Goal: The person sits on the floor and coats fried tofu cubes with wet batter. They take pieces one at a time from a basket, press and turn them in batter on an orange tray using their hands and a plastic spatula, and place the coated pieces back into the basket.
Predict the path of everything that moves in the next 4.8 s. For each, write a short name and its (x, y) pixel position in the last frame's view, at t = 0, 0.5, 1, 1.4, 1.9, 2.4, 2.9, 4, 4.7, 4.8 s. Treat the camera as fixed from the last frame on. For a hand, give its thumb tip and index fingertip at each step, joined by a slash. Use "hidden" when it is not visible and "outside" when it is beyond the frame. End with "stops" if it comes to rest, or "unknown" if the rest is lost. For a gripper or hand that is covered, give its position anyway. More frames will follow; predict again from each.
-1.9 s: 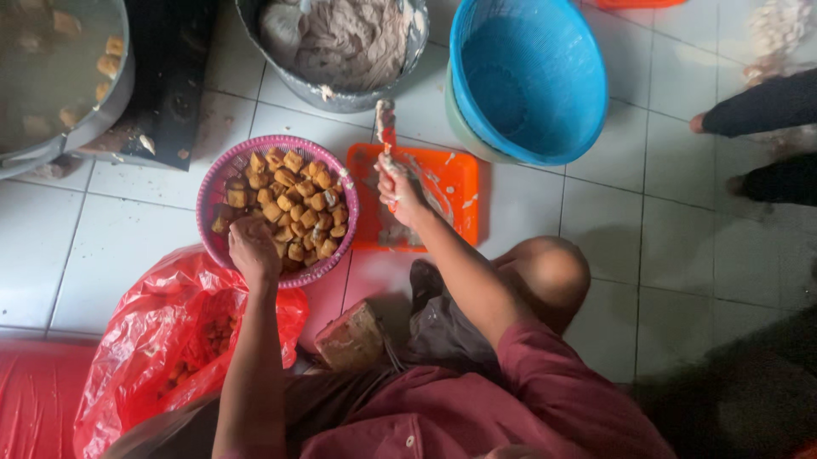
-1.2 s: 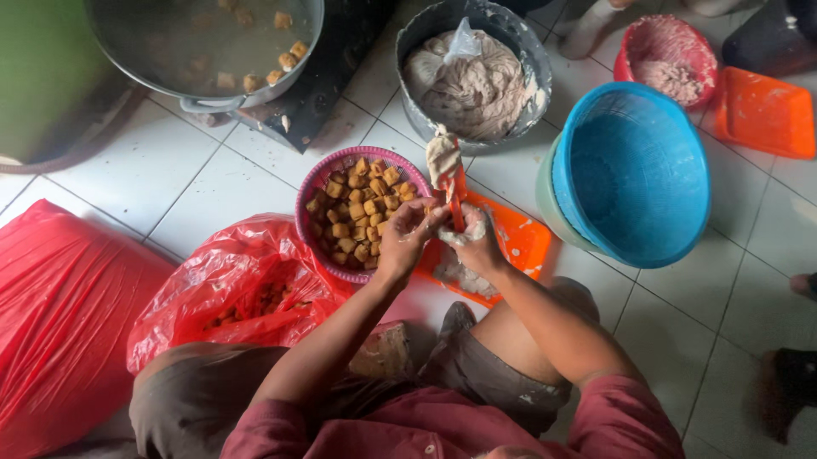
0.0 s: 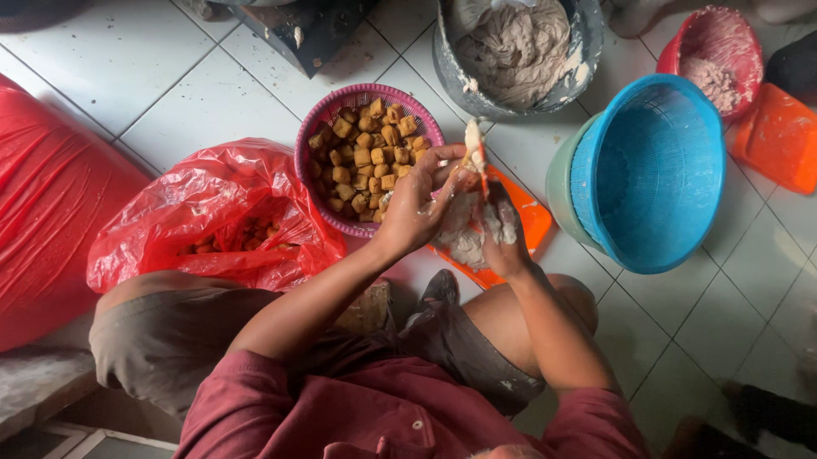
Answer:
orange plastic spatula: (480, 163) (503, 172) (498, 175) (489, 160) (509, 166) (518, 239) (471, 272) (493, 228) (520, 219) (536, 225)
fried tofu cube: (465, 163) (463, 167) (433, 141) (386, 103) hidden hidden hidden hidden hidden hidden
left hand: (458, 174)/(462, 157) (454, 189)/(464, 137) (431, 158)/(430, 133) (389, 119)/(388, 108) (292, 21)/(282, 8) (341, 193)/(343, 175) (335, 185)/(337, 177) (376, 184)/(386, 158) (476, 251)/(468, 244) (486, 254)/(482, 253)
right hand: (485, 206)/(482, 186) (507, 198)/(513, 176) (504, 200)/(504, 182) (491, 203)/(477, 193) (506, 197)/(488, 191) (510, 238)/(511, 238) (464, 276)/(463, 280) (478, 248)/(474, 247) (482, 245)/(491, 243) (498, 248)/(502, 250)

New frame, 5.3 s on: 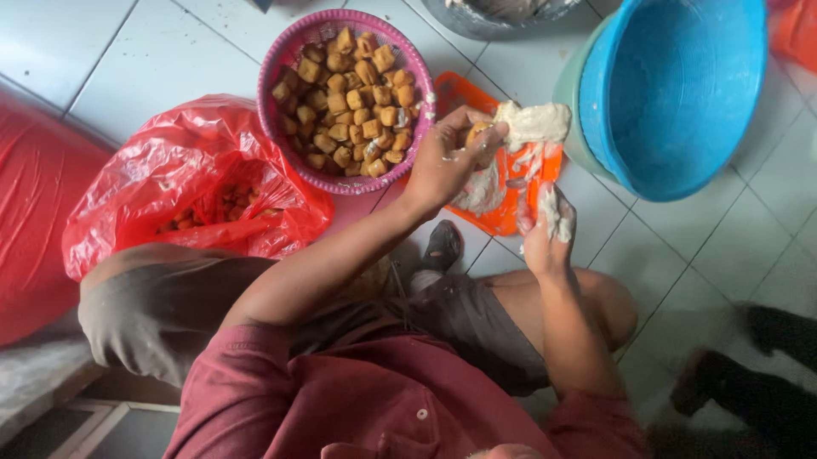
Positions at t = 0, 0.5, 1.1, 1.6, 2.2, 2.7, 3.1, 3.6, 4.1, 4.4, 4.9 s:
orange plastic spatula: (536, 156) (550, 143) (547, 132) (545, 127) (539, 128) (531, 126) (544, 135) (538, 133) (502, 145) (496, 149) (492, 138)
fried tofu cube: (481, 135) (516, 137) (359, 55) hidden hidden hidden hidden hidden hidden hidden hidden
fried tofu cube: hidden hidden hidden hidden hidden (481, 167) (488, 189) (488, 183) (485, 149) (465, 131) (460, 136)
left hand: (498, 132)/(497, 129) (506, 163)/(511, 118) (371, 67)/(354, 47) (275, 9)/outside (309, 83)/(307, 55) (455, 183)/(464, 165) (472, 212)/(465, 194) (472, 187)/(477, 174) (486, 167)/(486, 144) (454, 150)/(467, 117) (453, 161)/(459, 117)
right hand: (549, 182)/(521, 192) (559, 176)/(562, 153) (542, 169)/(529, 152) (551, 162)/(525, 167) (544, 164)/(518, 165) (489, 190)/(502, 179) (496, 191)/(504, 178) (492, 185)/(500, 180) (507, 185)/(497, 178) (513, 184)/(511, 165) (501, 178)/(506, 147)

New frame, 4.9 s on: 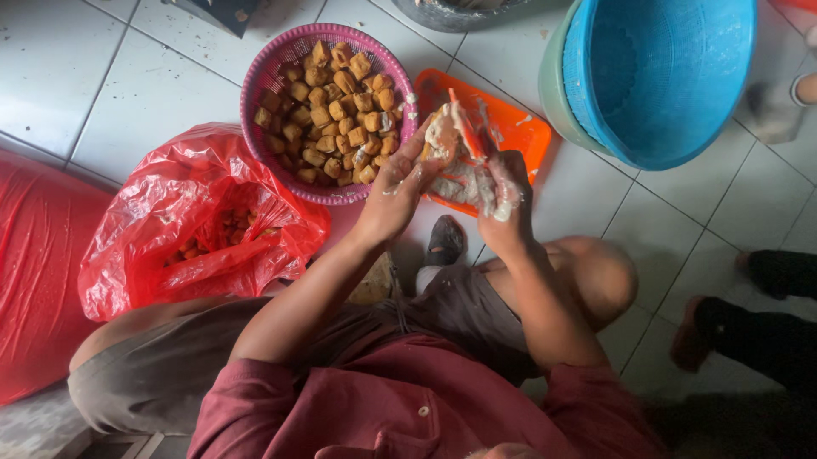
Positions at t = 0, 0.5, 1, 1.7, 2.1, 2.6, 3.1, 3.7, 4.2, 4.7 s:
orange plastic spatula: (470, 135) (471, 140) (474, 143) (454, 139) (438, 157) (433, 155) (453, 138) (507, 163) (469, 183) (470, 143)
fried tofu cube: (437, 138) (428, 124) (423, 132) (400, 133) (396, 124) (375, 120) hidden hidden hidden hidden
left hand: (432, 164)/(434, 118) (423, 166)/(420, 107) (430, 170)/(422, 117) (422, 147)/(403, 125) (408, 133)/(390, 115) (382, 127)/(375, 109) outside (300, 168)/(301, 134) (274, 168)/(281, 146) (295, 160)/(295, 145)
right hand: (485, 174)/(485, 142) (504, 173)/(511, 127) (491, 175)/(503, 131) (460, 186)/(453, 189) (455, 199)/(447, 208) (463, 194)/(462, 160) (471, 180)/(467, 162) (496, 174)/(496, 175) (470, 186)/(470, 189) (469, 154)/(462, 151)

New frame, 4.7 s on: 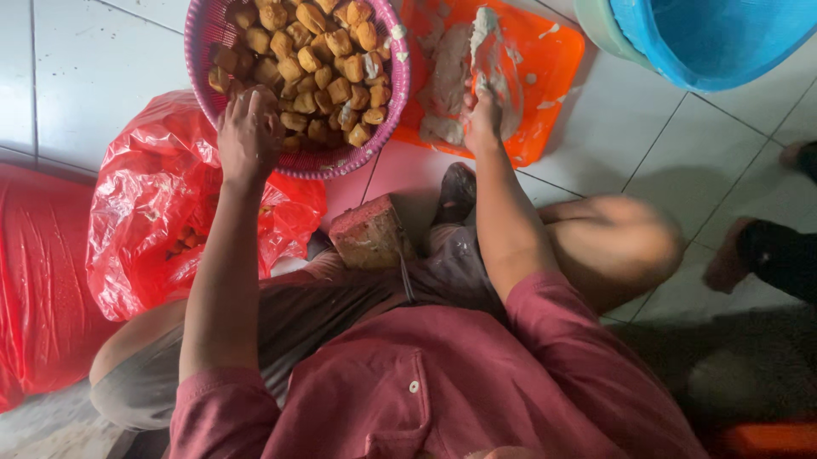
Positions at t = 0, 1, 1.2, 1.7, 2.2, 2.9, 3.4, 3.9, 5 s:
orange plastic spatula: (480, 61) (549, 47) (539, 49) (543, 52) (486, 82) (474, 95) (524, 76) (537, 33) (520, 47)
fried tofu cube: hidden (489, 124) (477, 118) (471, 130) (434, 88) (367, 64) (283, 6) hidden hidden
left hand: (272, 117)/(268, 99) (494, 146)/(469, 117) (477, 120)/(464, 93) (466, 137)/(481, 125) (433, 91)/(433, 73) (401, 96)/(342, 10) (299, 30)/outside outside (447, 114)/(444, 101)
right hand: (480, 75)/(471, 72) (492, 129)/(501, 116) (489, 127)/(497, 114) (500, 129)/(507, 121) (519, 125)/(497, 127) (505, 124)/(502, 120) (538, 106)/(496, 138) (538, 80)/(518, 79) (462, 129)/(481, 98)

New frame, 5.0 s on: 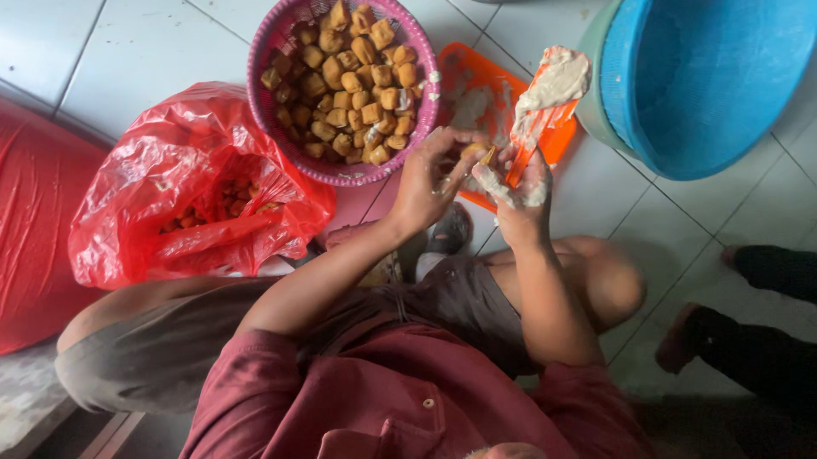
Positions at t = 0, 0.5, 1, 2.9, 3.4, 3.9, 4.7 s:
orange plastic spatula: (541, 112) (555, 112) (501, 119) (484, 118) (520, 154) (503, 199) (497, 195)
fried tofu cube: (479, 154) (473, 176) (472, 135) hidden hidden hidden hidden
left hand: (473, 153)/(471, 142) (474, 176)/(485, 173) (479, 153)/(477, 128) unknown
right hand: (482, 168)/(502, 146) (504, 162)/(512, 157) (509, 169)/(491, 162) (493, 157)/(470, 158) (518, 163)/(518, 160) (518, 205)/(519, 200) (521, 205)/(523, 194)

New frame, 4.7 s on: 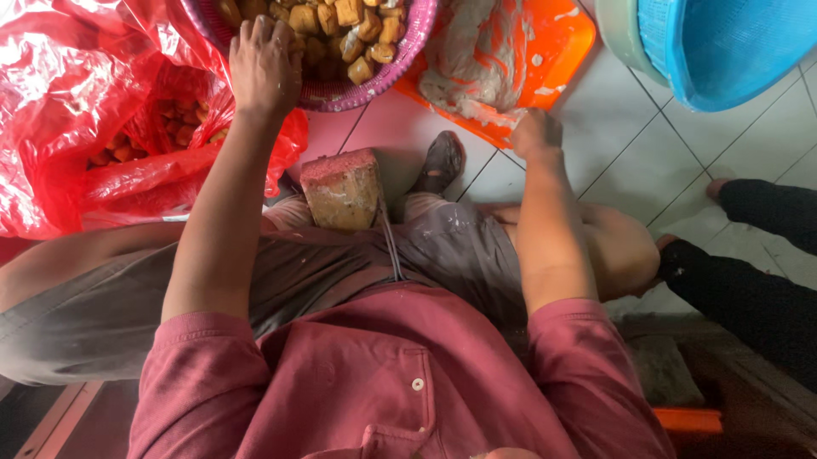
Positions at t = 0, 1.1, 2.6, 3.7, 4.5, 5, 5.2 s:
orange plastic spatula: (492, 116) (479, 90) (526, 21) (505, 41) (427, 80) (485, 32) (492, 33)
fried tofu cube: hidden hidden (450, 90) (453, 37) (366, 8) outside outside
left hand: (296, 52)/(284, 34) (298, 49)/(290, 44) (464, 96)/(469, 62) (453, 84)/outside (373, 28)/outside outside outside
right hand: (518, 129)/(520, 116) (477, 104)/(476, 95) (488, 98)/(503, 82) (511, 81)/(515, 71) (459, 116)/(471, 99) (494, 82)/(463, 80) (497, 73)/(463, 83)

